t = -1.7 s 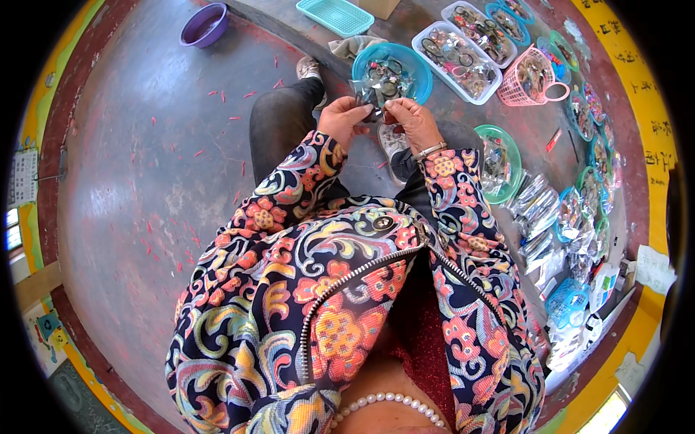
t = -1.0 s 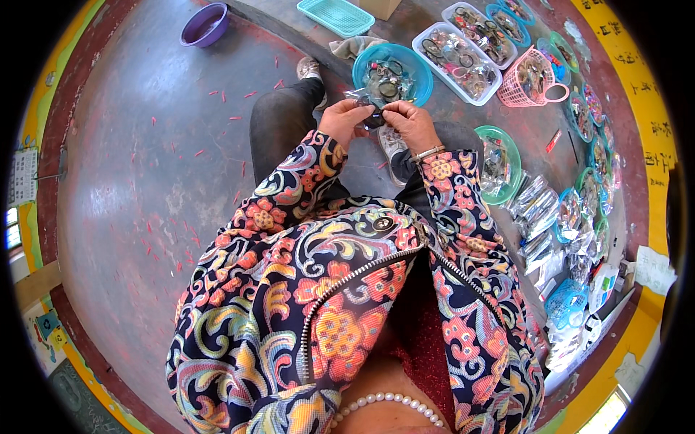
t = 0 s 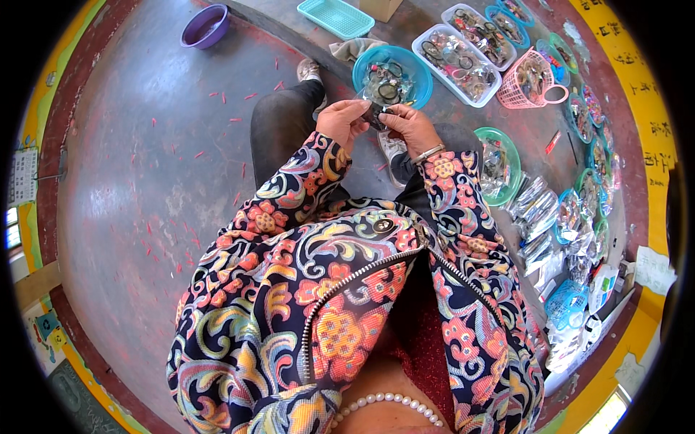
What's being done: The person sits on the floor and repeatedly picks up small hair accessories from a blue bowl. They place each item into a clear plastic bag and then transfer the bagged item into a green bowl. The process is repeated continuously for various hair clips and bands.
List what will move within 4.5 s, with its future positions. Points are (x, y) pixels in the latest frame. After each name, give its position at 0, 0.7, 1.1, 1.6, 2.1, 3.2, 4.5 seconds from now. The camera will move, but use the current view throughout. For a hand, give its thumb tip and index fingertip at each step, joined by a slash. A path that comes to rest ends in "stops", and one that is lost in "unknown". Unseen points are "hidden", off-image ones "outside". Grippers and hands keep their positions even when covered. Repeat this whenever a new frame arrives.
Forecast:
bagged dark hair clip: (372, 114) (373, 111) (374, 110) (385, 107) (519, 133) (477, 166) hidden
left hand: (363, 102)/(365, 103) (355, 96)/(364, 101) (350, 97)/(359, 99) (364, 101)/(370, 101) (340, 103)/(350, 107) (342, 123)/(346, 127) (362, 94)/(360, 94)
right hand: (384, 117)/(382, 114) (391, 108)/(390, 109) (391, 108)/(387, 107) (404, 107)/(398, 106) (526, 146)/(525, 146) (470, 175)/(473, 176) (385, 146)/(386, 147)

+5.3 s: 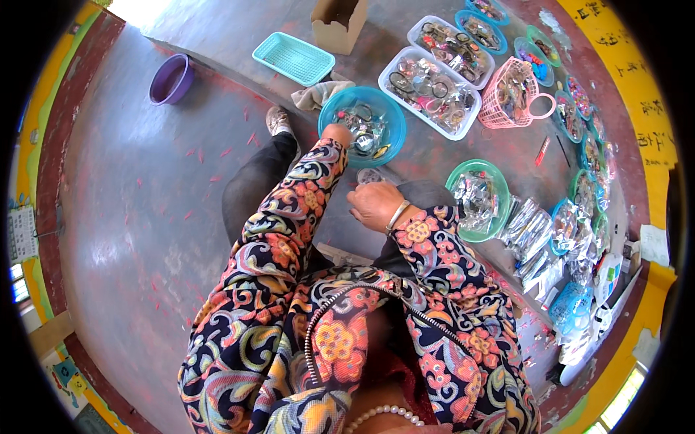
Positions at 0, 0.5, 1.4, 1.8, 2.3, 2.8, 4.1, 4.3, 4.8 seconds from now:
bagged dark hair band: (361, 132) (365, 124) (368, 163) (368, 164) (365, 163) (368, 172) (357, 164) (364, 170) (357, 162)
left hand: (338, 144)/(340, 140) (342, 128)/(344, 125) (360, 171)/(360, 172) (361, 172)/(363, 171) (357, 158)/(359, 157) (353, 156)/(358, 158) (341, 153)/(346, 153) (348, 154)/(351, 157) (340, 149)/(348, 149)
right hand: (355, 207)/(359, 205) (391, 136)/(392, 133) (376, 155)/(374, 155) (380, 148)/(374, 153) (380, 152)/(376, 153) (376, 153)/(373, 154) (373, 160)/(372, 162) (375, 154)/(373, 155) (374, 160)/(372, 162)

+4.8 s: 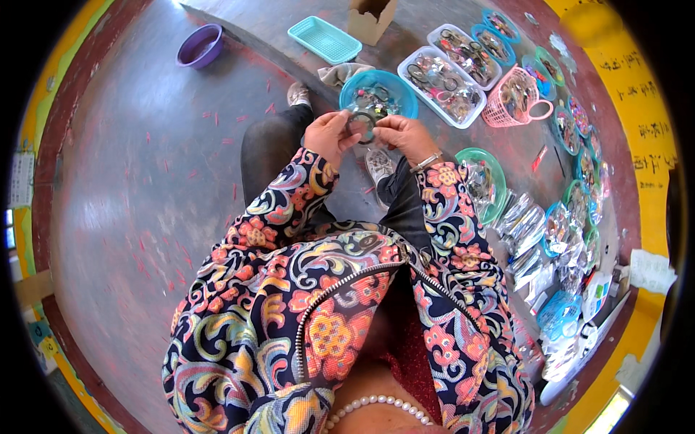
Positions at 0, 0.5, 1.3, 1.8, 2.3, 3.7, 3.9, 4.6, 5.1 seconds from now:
bagged dark hair band: (361, 127) (411, 118) (479, 182) stops
bagged hair tie with pink ornament: hidden hidden hidden hidden hidden (350, 103) (360, 105) (377, 139) (378, 144)
left hand: (345, 112)/(352, 115) (327, 114)/(340, 118) (335, 140)/(340, 145) (336, 140)/(339, 145) (352, 124)/(348, 122) (341, 95)/(340, 96) (351, 97)/(350, 101) (360, 120)/(364, 131) (361, 123)/(362, 130)
right hand: (379, 127)/(376, 130) (428, 130)/(425, 130) (489, 198)/(488, 202) (371, 135)/(370, 132) (358, 174)/(361, 171) (330, 184)/(335, 180) (335, 180)/(340, 175) (375, 117)/(371, 118) (378, 119)/(375, 124)

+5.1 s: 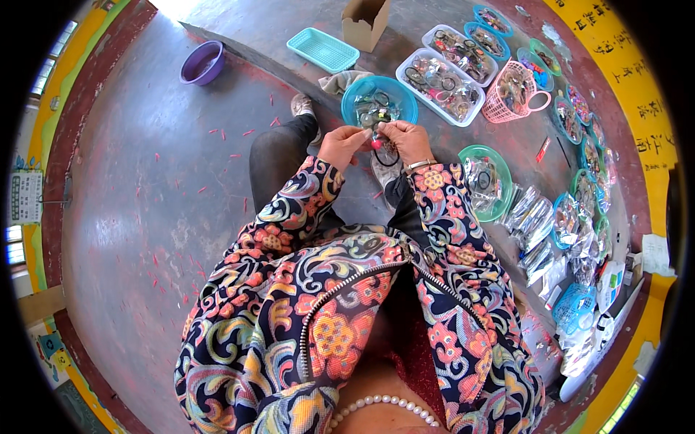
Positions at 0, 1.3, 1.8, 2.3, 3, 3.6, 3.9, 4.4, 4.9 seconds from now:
bagged hair tie with pink ornament: (383, 150) (376, 144) (381, 147) (376, 142) (365, 135) stops
left hand: (365, 130)/(367, 137) (369, 140)/(370, 143) (371, 142)/(375, 144) (366, 139)/(369, 141) (356, 131)/(363, 133) (353, 129)/(360, 129) (354, 126)/(361, 128) (348, 124)/(353, 128) (352, 123)/(359, 129)
right hand: (382, 125)/(380, 130) (380, 127)/(374, 129) (382, 128)/(379, 126) (385, 122)/(381, 127) (380, 132)/(379, 132) (375, 135)/(376, 134) (374, 140)/(375, 138) (371, 142)/(372, 140) (375, 137)/(375, 137)

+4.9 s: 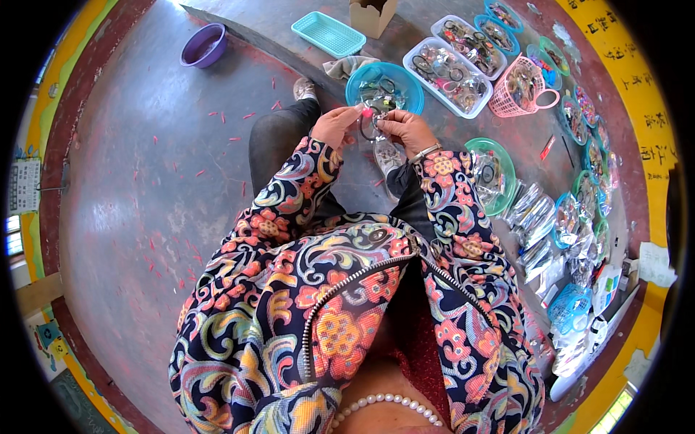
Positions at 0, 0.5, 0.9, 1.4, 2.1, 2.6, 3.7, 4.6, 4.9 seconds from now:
bagged hair tie with pink ornament: (370, 123) (364, 121) (378, 110) (375, 113) (381, 123) (377, 132) (492, 178) stops
left hand: (356, 106)/(362, 113) (349, 112)/(357, 119) (353, 108)/(357, 121) (364, 125)/(365, 125) (371, 126)/(372, 123) (365, 115)/(365, 118) (340, 131)/(343, 135) (343, 139)/(344, 143) (351, 132)/(348, 132)
right hand: (379, 122)/(379, 122) (382, 122)/(378, 100) (388, 115)/(385, 115) (387, 113)/(384, 114) (398, 105)/(392, 107) (383, 114)/(379, 116) (507, 182)/(503, 181) (410, 108)/(405, 101) (370, 189)/(371, 186)

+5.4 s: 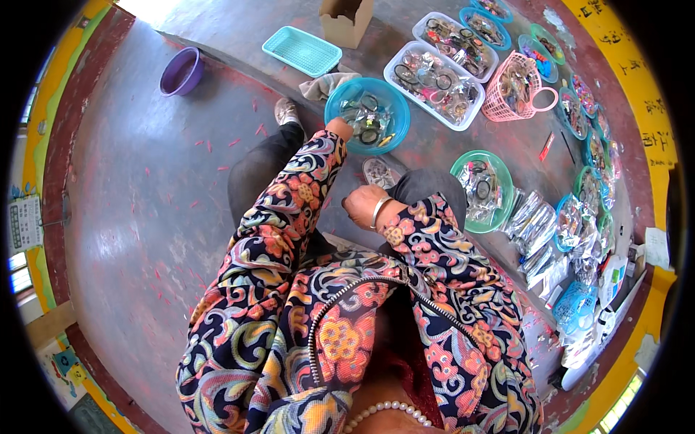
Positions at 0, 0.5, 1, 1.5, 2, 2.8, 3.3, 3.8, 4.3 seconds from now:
bagged thick black hair band: hidden hidden (362, 117) (346, 134) (351, 163) (345, 180) (353, 167) (344, 153) (344, 155)
left hand: (344, 133)/(342, 134) (349, 132)/(344, 121) (350, 117)/(353, 117) (320, 142)/(324, 134) (321, 142)/(329, 144) (337, 154)/(339, 152) (340, 162)/(341, 165) (328, 153)/(332, 154) (340, 160)/(343, 156)
right hand: (354, 212)/(354, 210) (343, 222)/(341, 217) (348, 206)/(350, 202) (361, 158)/(361, 136) (358, 147)/(355, 147) (355, 156)/(352, 159) (370, 140)/(367, 144) (363, 149)/(362, 149) (360, 152)/(360, 150)

